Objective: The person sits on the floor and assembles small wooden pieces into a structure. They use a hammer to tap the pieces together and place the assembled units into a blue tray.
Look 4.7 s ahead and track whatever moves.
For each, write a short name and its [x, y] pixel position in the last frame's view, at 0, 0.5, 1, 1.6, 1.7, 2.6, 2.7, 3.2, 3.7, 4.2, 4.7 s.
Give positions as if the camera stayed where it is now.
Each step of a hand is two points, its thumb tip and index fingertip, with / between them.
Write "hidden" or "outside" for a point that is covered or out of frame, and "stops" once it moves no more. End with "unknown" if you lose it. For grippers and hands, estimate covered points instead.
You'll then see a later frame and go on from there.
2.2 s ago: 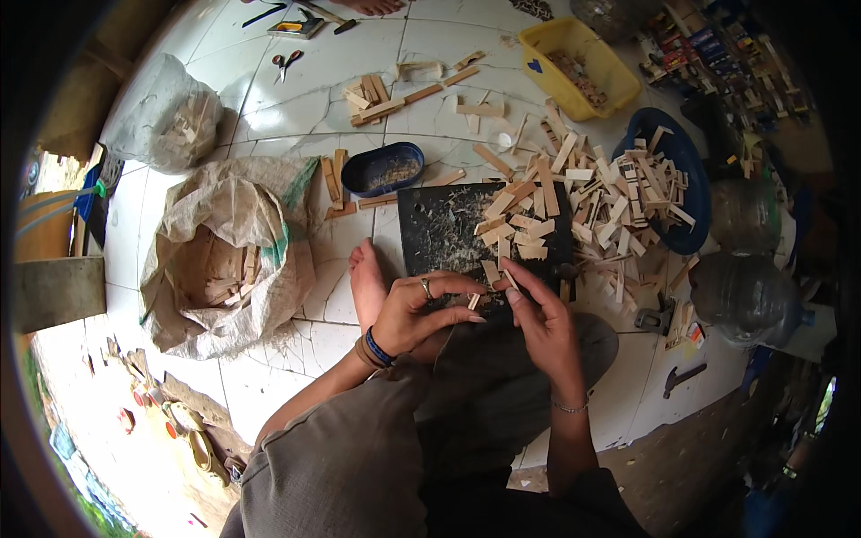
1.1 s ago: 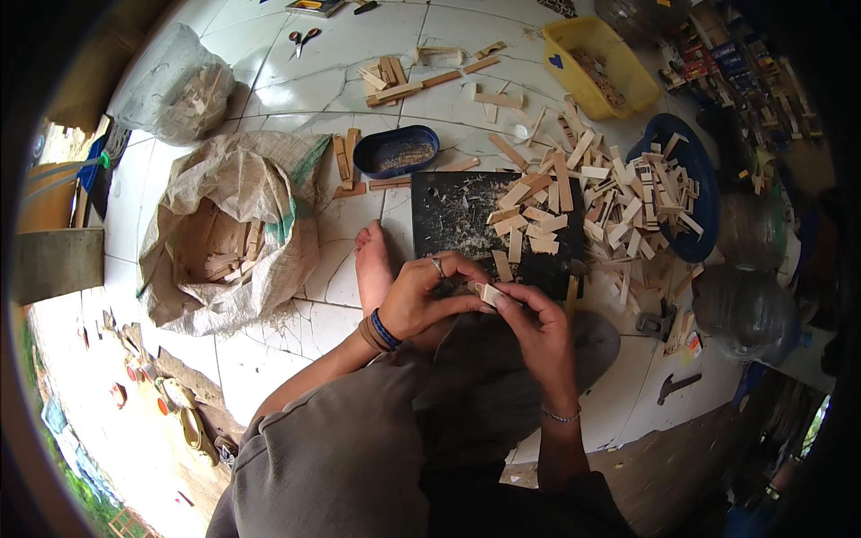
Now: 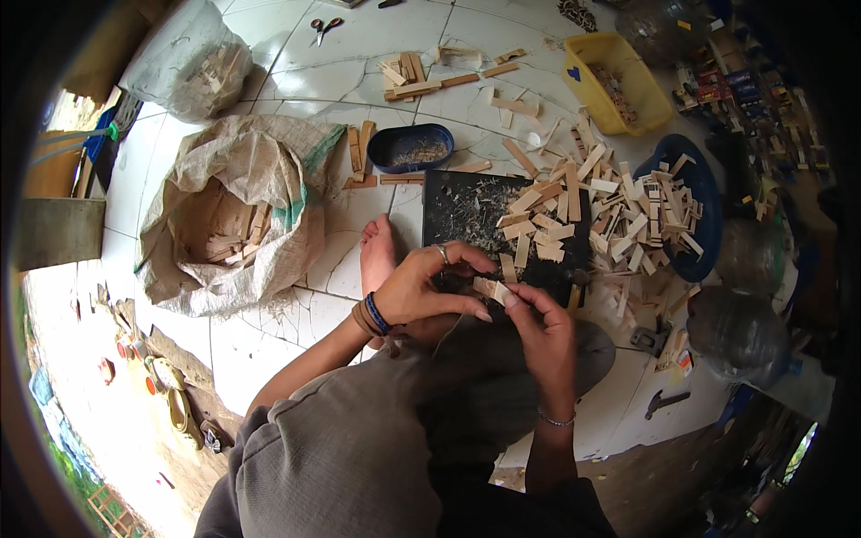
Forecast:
short wooden slat: [503, 293] [496, 293] [493, 291] [490, 290] [490, 291] [487, 291] [487, 291] [485, 293] [486, 292] [488, 292] [497, 292]
left hand: [483, 307]/[488, 265] [450, 236]/[448, 211] [433, 233]/[446, 201] [427, 234]/[436, 208] [426, 233]/[436, 208] [452, 247]/[459, 226] [449, 244]/[454, 227] [462, 226]/[483, 205] [476, 220]/[497, 212] [488, 243]/[512, 228] [482, 255]/[494, 218]

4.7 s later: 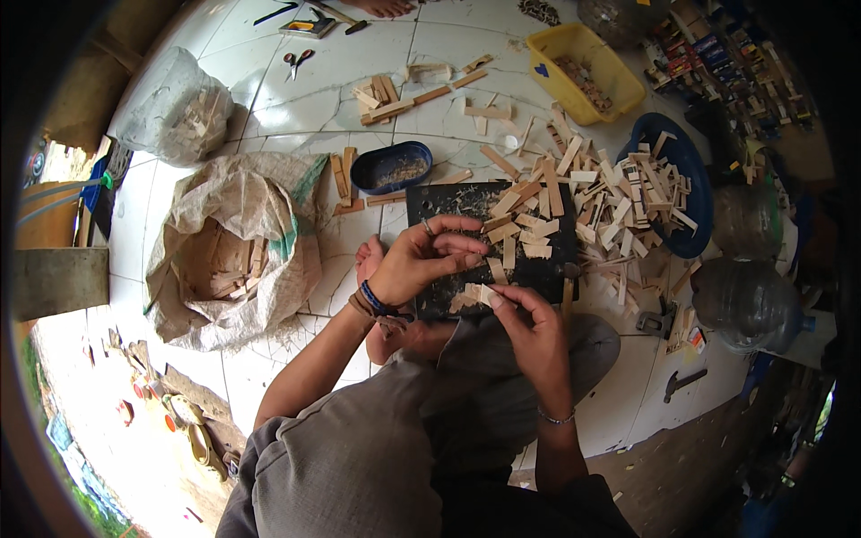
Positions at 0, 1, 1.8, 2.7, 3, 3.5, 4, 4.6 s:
left hand: [468, 262]/[476, 225] [476, 289]/[483, 275] [476, 288]/[480, 275] [462, 299]/[488, 275] [464, 308]/[488, 286] [472, 302]/[486, 285] [468, 299]/[476, 275] [465, 298]/[464, 278]
right hand: [496, 300]/[494, 288] [495, 298]/[495, 288] [494, 297]/[493, 286] [493, 298]/[495, 286] [492, 301]/[493, 289] [489, 301]/[490, 292] [490, 298]/[490, 286] [526, 292]/[527, 280]

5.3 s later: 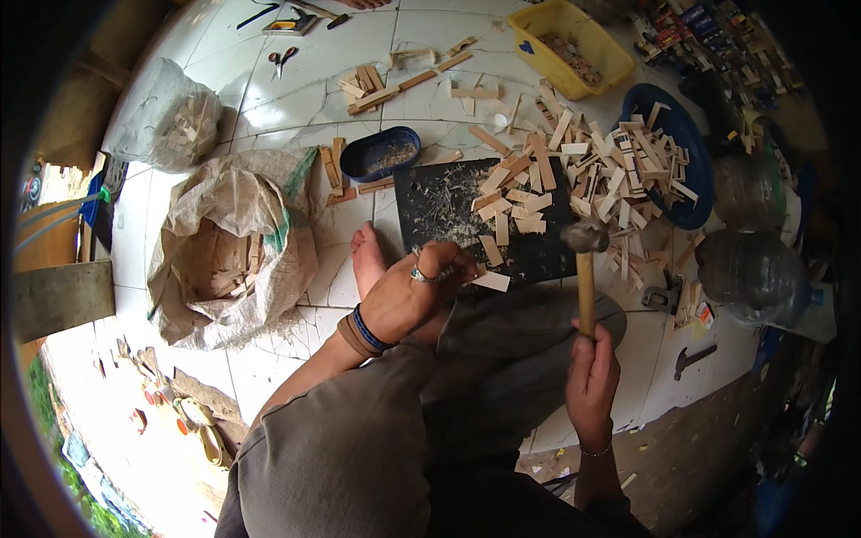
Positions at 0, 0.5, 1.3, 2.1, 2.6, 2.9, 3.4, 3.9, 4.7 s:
wooden-handled hammer: [585, 280] [529, 308] [513, 304] [521, 288] [508, 225] [512, 222] [519, 220] [520, 218] [516, 212]
short wooden slat: [491, 280] [486, 280] [480, 277] [491, 278] [483, 274] [483, 270] [492, 265] stops
left hand: [461, 277]/[453, 250] [457, 273]/[451, 252] [463, 273]/[451, 258] [464, 273]/[451, 254] [465, 274]/[454, 249] [471, 290]/[460, 245] [481, 282]/[476, 254] [487, 283]/[484, 252] [468, 278]/[479, 267]
right hand: [567, 343]/[579, 319] [545, 364]/[541, 321] [545, 359]/[531, 322] [536, 336]/[541, 295] [492, 267]/[495, 275] [497, 263]/[501, 274] [508, 260]/[508, 269] [509, 259]/[510, 267] [496, 256]/[504, 253]

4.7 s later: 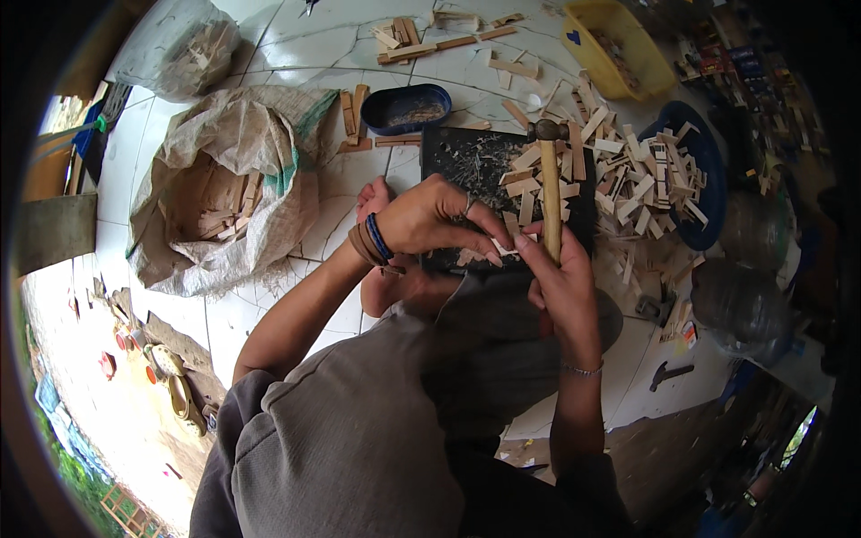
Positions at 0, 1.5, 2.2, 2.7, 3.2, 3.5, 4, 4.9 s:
wooden-handled hammer: [550, 195] [556, 294] [577, 289] [561, 291] [567, 290] [551, 280] [586, 316] [597, 253]
wooden base strip: [500, 247] hidden hidden hidden hidden hidden hidden [470, 208]
short wooden slat: [513, 247] [527, 236] [521, 238] [520, 237] [517, 237] [513, 241] [518, 238] [468, 179]
left hand: [488, 253]/[501, 244] [501, 260]/[506, 250] [507, 260]/[523, 222] [503, 257]/[522, 208] [496, 257]/[508, 208] [496, 258]/[506, 212] [500, 256]/[510, 211] [466, 230]/[467, 209]
right hand: [520, 236]/[525, 234] [560, 343]/[573, 305] [564, 337]/[583, 301] [558, 339]/[577, 302] [554, 334]/[571, 298] [557, 337]/[572, 298] [557, 339]/[578, 309] [573, 285]/[596, 263]

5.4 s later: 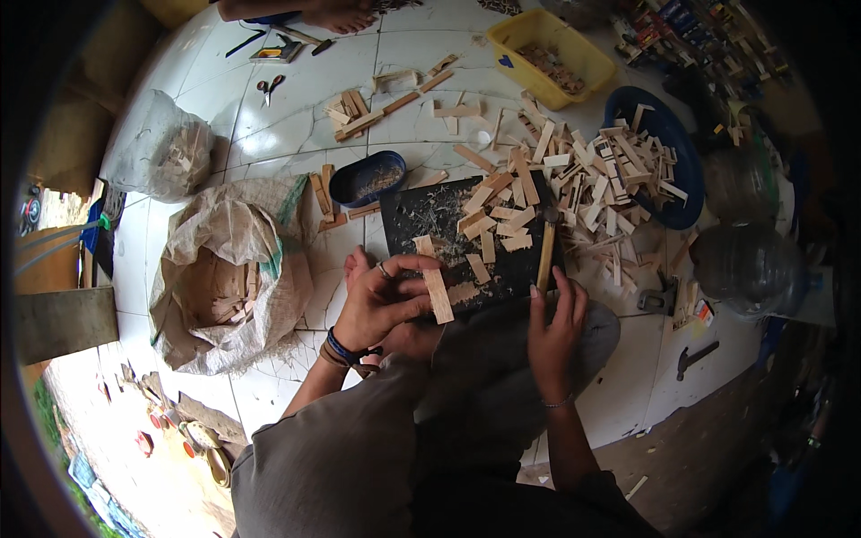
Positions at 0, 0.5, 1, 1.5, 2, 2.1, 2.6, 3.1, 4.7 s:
wooden base strip: [437, 295] [415, 267] [454, 269] [465, 276] [465, 288] [463, 289] [458, 289] [467, 274] hidden
short wooden slat: [424, 247] [405, 243] [422, 264] [452, 281] hidden hidden hidden hidden hidden
short wooden slat: [478, 268] [476, 270] [487, 284] stops
left hand: [427, 305]/[434, 264] [416, 260]/[418, 254] [434, 277]/[423, 261] [461, 300]/[454, 275] [466, 304]/[467, 278] [465, 305]/[467, 279] [465, 315]/[467, 277] [467, 312]/[464, 283] [476, 313]/[472, 288]
right hand: [532, 292]/[554, 268] [485, 283]/[493, 276] [496, 289]/[497, 291] [500, 288]/[495, 274] [488, 283]/[491, 255] [486, 283]/[491, 253] [484, 282]/[495, 245] [483, 282]/[491, 267] [493, 280]/[492, 290]

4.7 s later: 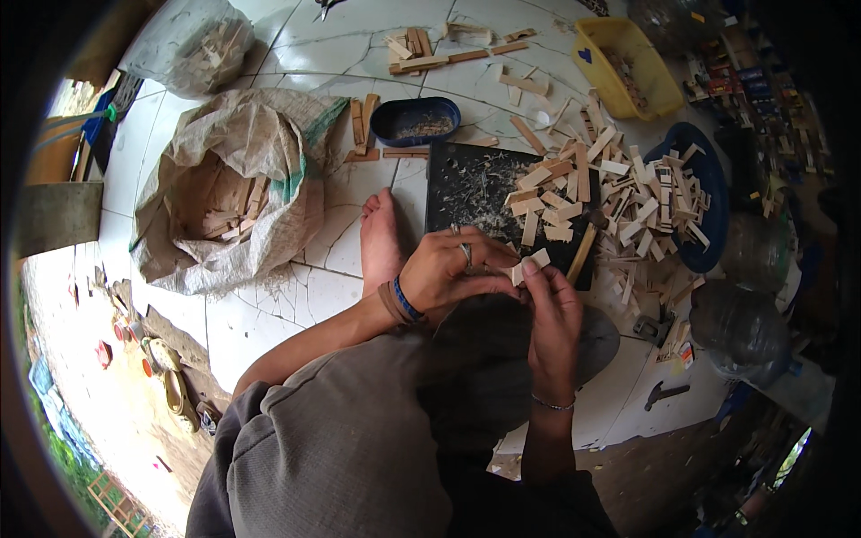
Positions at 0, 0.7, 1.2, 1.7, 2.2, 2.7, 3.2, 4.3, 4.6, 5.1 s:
left hand: [506, 294]/[510, 267] [504, 292]/[509, 265] [503, 291]/[507, 263] [453, 208]/[457, 186] [445, 204]/[458, 184] [445, 213]/[439, 207] [442, 200]/[445, 187] [453, 198]/[459, 175] [442, 205]/[468, 175] [461, 201]/[492, 178]

